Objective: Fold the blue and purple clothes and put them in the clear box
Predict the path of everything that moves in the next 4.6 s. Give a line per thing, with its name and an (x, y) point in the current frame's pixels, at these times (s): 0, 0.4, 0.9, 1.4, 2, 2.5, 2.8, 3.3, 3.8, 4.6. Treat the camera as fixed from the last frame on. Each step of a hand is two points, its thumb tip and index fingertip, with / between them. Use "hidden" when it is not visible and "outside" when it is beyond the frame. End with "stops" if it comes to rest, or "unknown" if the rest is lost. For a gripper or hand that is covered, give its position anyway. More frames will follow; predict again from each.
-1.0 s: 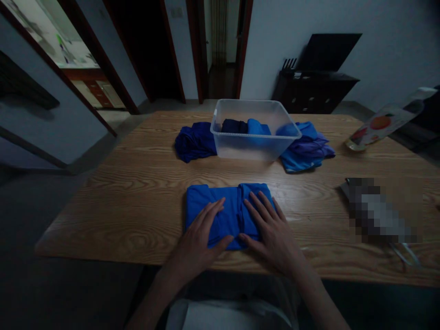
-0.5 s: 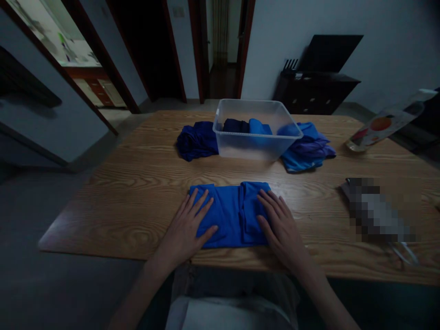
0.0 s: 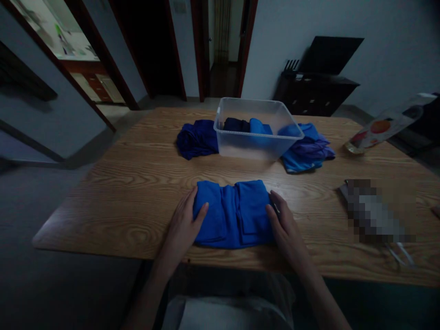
bright blue shirt: (232, 214) (233, 217) (240, 196) (238, 208) (237, 210) (234, 211) (235, 211) (237, 212) (238, 206) (236, 204)
left hand: (205, 203)/(197, 186) (207, 204)/(202, 195) (190, 203)/(200, 202) (200, 199)/(194, 197) (196, 212)/(190, 193) (213, 214)/(207, 187) (209, 215)/(191, 189) (201, 212)/(192, 204) (226, 212)/(225, 197) (230, 232)/(241, 211)
right hand: (266, 208)/(270, 191) (261, 203)/(263, 191) (286, 207)/(279, 198) (280, 208)/(284, 199) (278, 215)/(285, 201) (261, 215)/(269, 190) (265, 219)/(277, 196) (273, 216)/(282, 203) (258, 212)/(254, 198) (256, 223)/(247, 199)

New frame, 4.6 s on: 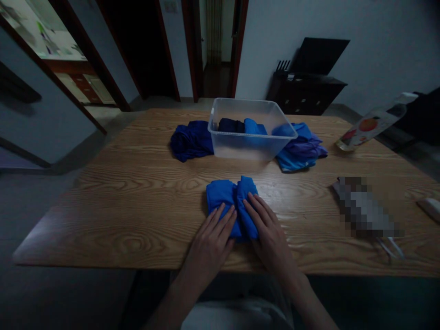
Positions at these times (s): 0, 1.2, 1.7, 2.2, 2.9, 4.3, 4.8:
bright blue shirt: (233, 206) (233, 207) (228, 193) (234, 206) (238, 208) stops
left hand: (228, 234)/(238, 213) (226, 230)/(236, 208) (232, 235)/(235, 206) (238, 229)/(230, 201) (235, 221)/(236, 195) (225, 207)/(214, 186) (222, 197)/(215, 203)
right hand: (253, 224)/(244, 200) (245, 211)/(245, 197) (226, 208)/(218, 192) (243, 214)/(254, 193) (250, 221)/(245, 197) (258, 209)/(253, 191) (254, 207)/(257, 199)

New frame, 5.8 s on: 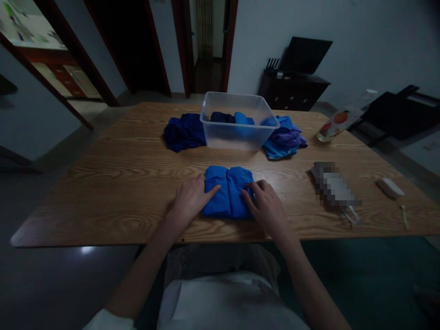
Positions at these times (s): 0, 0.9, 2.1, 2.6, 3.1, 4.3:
left hand: (217, 186)/(207, 184) (237, 217)/(235, 195) (221, 209)/(238, 183) (242, 219)/(229, 183) (217, 205)/(219, 184) (221, 197)/(229, 179)
right hand: (242, 193)/(245, 191) (246, 186)/(248, 178) (244, 177)/(242, 167) (239, 178)/(231, 166) (231, 197)/(225, 179) (225, 190)/(229, 175)

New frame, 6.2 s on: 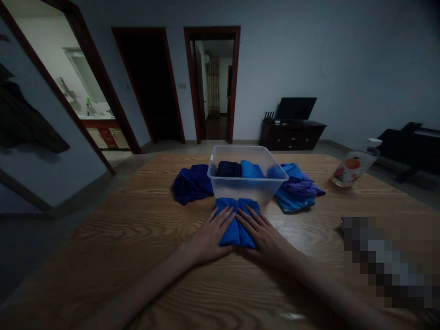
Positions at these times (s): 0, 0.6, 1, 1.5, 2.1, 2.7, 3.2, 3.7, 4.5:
left hand: (236, 249)/(236, 215) (236, 262)/(241, 224) (239, 265)/(243, 229) (238, 260)/(243, 231) (234, 256)/(243, 230) (233, 256)/(242, 231) (234, 256)/(242, 231) (234, 256)/(243, 231) (217, 244)/(237, 226)
right hand: (239, 249)/(235, 215) (247, 256)/(239, 221) (246, 256)/(238, 222) (246, 261)/(238, 223) (249, 252)/(238, 224) (249, 252)/(238, 223) (249, 253)/(238, 224) (250, 252)/(238, 224) (255, 248)/(241, 221)

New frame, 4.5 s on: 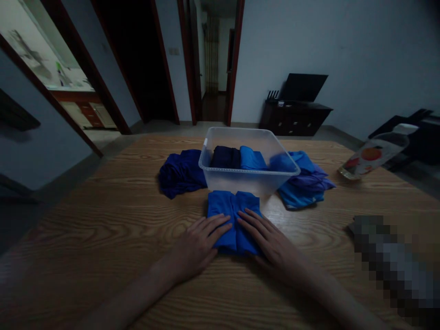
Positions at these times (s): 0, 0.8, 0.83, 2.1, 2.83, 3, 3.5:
bright blue shirt: (234, 221) (233, 221) (233, 221) (233, 223) (231, 263) stops
left hand: (209, 246)/(232, 226) (211, 246)/(232, 225) (213, 246)/(232, 225) (228, 205)/(222, 201) (205, 303)/(223, 277) (212, 316)/(209, 261) (226, 246)/(222, 239)
right hand: (252, 250)/(238, 221) (247, 252)/(236, 222) (247, 252)/(236, 221) (245, 212)/(244, 196) (259, 294)/(243, 276) (258, 312)/(253, 275) (245, 252)/(248, 223)

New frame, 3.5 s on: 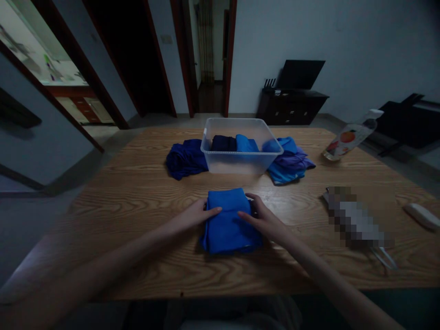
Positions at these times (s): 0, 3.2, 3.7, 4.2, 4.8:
bright blue shirt: (230, 221) (245, 140) stops
right hand: (240, 212)/(243, 195) (243, 143)/(244, 139) unknown

